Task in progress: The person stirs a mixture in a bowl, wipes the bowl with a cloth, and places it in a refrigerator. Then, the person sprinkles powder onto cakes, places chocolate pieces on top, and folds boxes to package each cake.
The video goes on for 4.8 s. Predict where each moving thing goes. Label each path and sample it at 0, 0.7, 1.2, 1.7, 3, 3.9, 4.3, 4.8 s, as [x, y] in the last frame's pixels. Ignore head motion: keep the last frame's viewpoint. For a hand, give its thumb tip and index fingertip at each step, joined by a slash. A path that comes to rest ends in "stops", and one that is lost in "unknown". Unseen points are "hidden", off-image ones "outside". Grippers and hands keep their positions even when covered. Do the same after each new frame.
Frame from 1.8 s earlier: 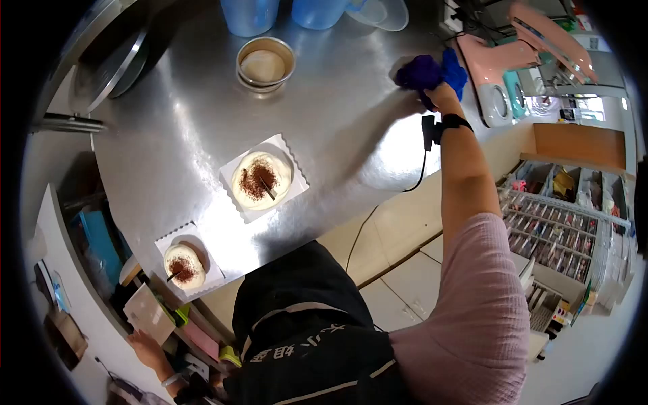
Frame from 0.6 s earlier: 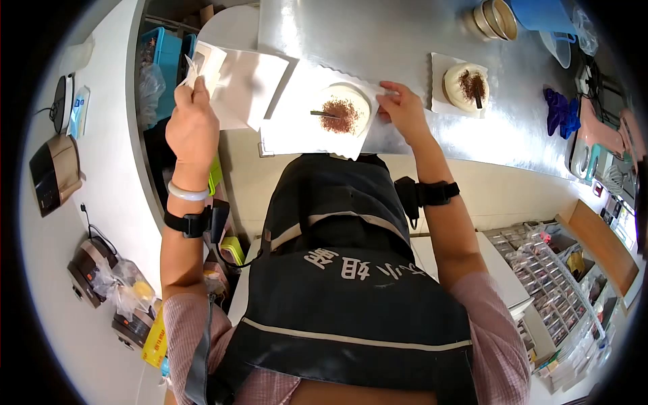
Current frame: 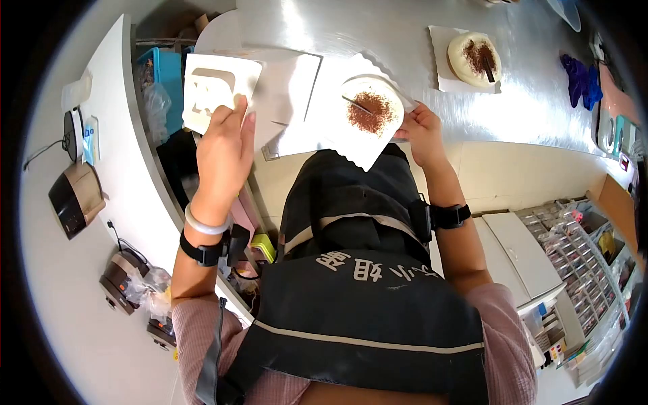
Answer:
small cream cake on white board: [369, 109] [337, 136] [321, 121] [293, 124] [301, 164] [290, 166] [290, 166] [285, 165]
white and beige cake box with window: [248, 96] [299, 100] [299, 103] [332, 94] [336, 90] [345, 88] [346, 90] [351, 101]
left hand: [251, 113]/[244, 97] [312, 108]/[313, 121] [310, 121]/[321, 123] [349, 102]/[350, 106] [331, 88]/[328, 80] [333, 84]/[333, 76] [331, 89]/[332, 78] [347, 71]/[344, 77]
right hand: [398, 108]/[395, 101] [386, 116]/[382, 112] [343, 94]/[340, 91] [359, 80]/[352, 68] [351, 105]/[344, 74] [355, 107]/[344, 70] [363, 107]/[346, 76] [378, 128]/[375, 122]

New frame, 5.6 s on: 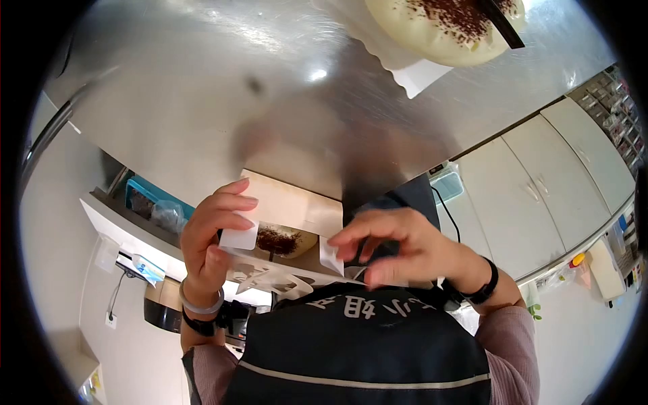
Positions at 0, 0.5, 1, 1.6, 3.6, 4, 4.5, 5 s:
white and beige cake box with window: [289, 233] [272, 230] [269, 228] [273, 219] hidden hidden [126, 164] [126, 164]
white and beige cake box with window: hidden hidden hidden hidden [559, 288] [562, 277] [590, 325] [585, 351]
left hand: [230, 242]/[248, 214] [268, 244]/[255, 204] [269, 254]/[239, 223] [292, 275]/[279, 243] unknown
right hand: [354, 264]/[341, 234] [325, 265]/[320, 223] [325, 278]/[307, 230] [337, 253]/[328, 219] unknown

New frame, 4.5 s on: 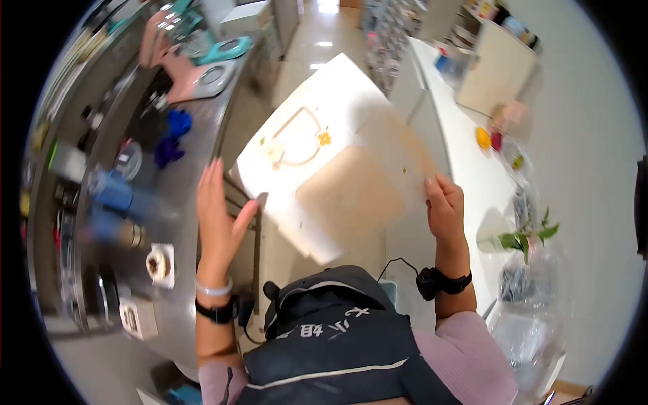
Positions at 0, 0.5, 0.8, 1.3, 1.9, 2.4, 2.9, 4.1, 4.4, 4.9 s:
white and beige cake box with window: [336, 160] [246, 200] [221, 235] [219, 273] [211, 292] [208, 312] [195, 282] [144, 304] [145, 315] [151, 319]
left hand: [250, 198]/[223, 164] [204, 212]/[196, 221] [201, 233]/[172, 220] [224, 286]/[236, 247] [204, 309]/[179, 243] [226, 306]/[205, 259] [191, 276]/[210, 259] [159, 310]/[158, 299] [164, 326]/[160, 314] [172, 331]/[165, 317]
right hand: [429, 178]/[418, 182] [324, 185]/[334, 167] [283, 215]/[285, 208] [232, 204]/[237, 193] [265, 200]/[250, 210] [226, 304]/[217, 297] [212, 238]/[210, 218] [180, 304]/[160, 266] [170, 296]/[160, 269] [177, 295]/[169, 274]

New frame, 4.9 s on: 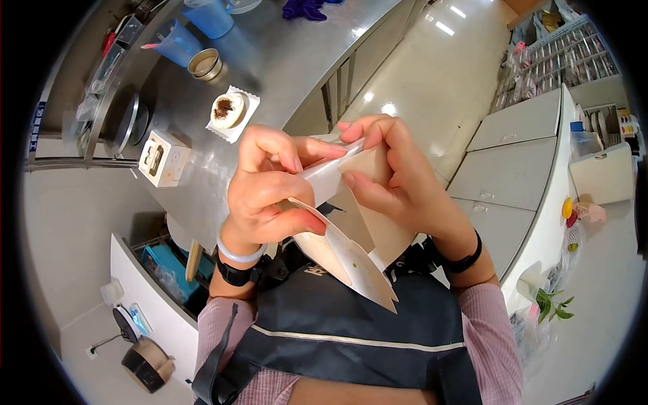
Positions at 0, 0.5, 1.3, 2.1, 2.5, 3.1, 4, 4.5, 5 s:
white and beige cake box with window: [349, 213] [354, 208] [372, 168] [377, 172] [375, 174] [374, 196] [377, 203] [378, 203] [383, 203]
left hand: [329, 234]/[308, 201] [337, 222]/[319, 187] [337, 147]/[348, 136] [380, 175]/[400, 151] [382, 174]/[401, 150] [316, 173]/[362, 146] [369, 204]/[368, 157] [369, 203]/[380, 166] [374, 196]/[367, 158]
right hand: [349, 176]/[363, 141] [358, 168]/[362, 124] [396, 174]/[417, 144] [386, 212]/[408, 207] [383, 211]/[402, 205] [414, 175]/[410, 157] unknown

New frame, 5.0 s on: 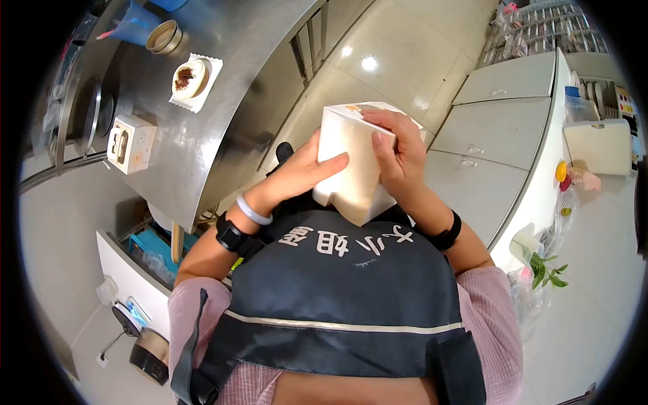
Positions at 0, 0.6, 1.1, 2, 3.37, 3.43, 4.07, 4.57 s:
white and beige cake box with window: [359, 162] [359, 165] [374, 165] [336, 172] [186, 187] [170, 185] [148, 207] [171, 181]
left hand: [349, 155]/[339, 110] [332, 92]/[353, 106] [364, 170]/[359, 118] [319, 153]/[350, 146] [154, 203]/[130, 196] [149, 209]/[139, 197] [155, 211]/[149, 208] [178, 176]/[181, 177]
right hand: [376, 131]/[373, 116] [408, 159]/[387, 141] [429, 130]/[406, 127] [392, 163]/[408, 107] [202, 150]/[186, 153] [189, 153]/[173, 155] [220, 66]/[226, 59] [217, 61]/[222, 58]

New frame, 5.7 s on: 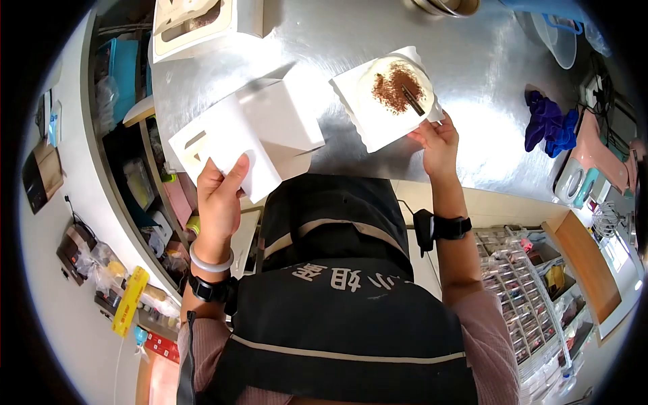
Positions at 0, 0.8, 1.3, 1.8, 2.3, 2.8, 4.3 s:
small cream cake on white board: [394, 93] [350, 143] [355, 136] [368, 133] [382, 129] [378, 136] [367, 142]
white and beige cake box with window: [248, 137] [288, 142] [339, 138] [360, 136] [387, 134] [380, 139] [375, 144]
left hand: [241, 153]/[243, 137] [296, 161]/[301, 151] [354, 168]/[359, 159] [394, 135]/[368, 136] [373, 121]/[382, 93] [360, 127]/[375, 117] [366, 125]/[381, 110]
right hand: [422, 113]/[425, 101] [386, 122]/[379, 108] [369, 109]/[370, 105] [395, 104]/[398, 102] [414, 163]/[413, 160] [398, 149]/[401, 122] [390, 169]/[389, 155]

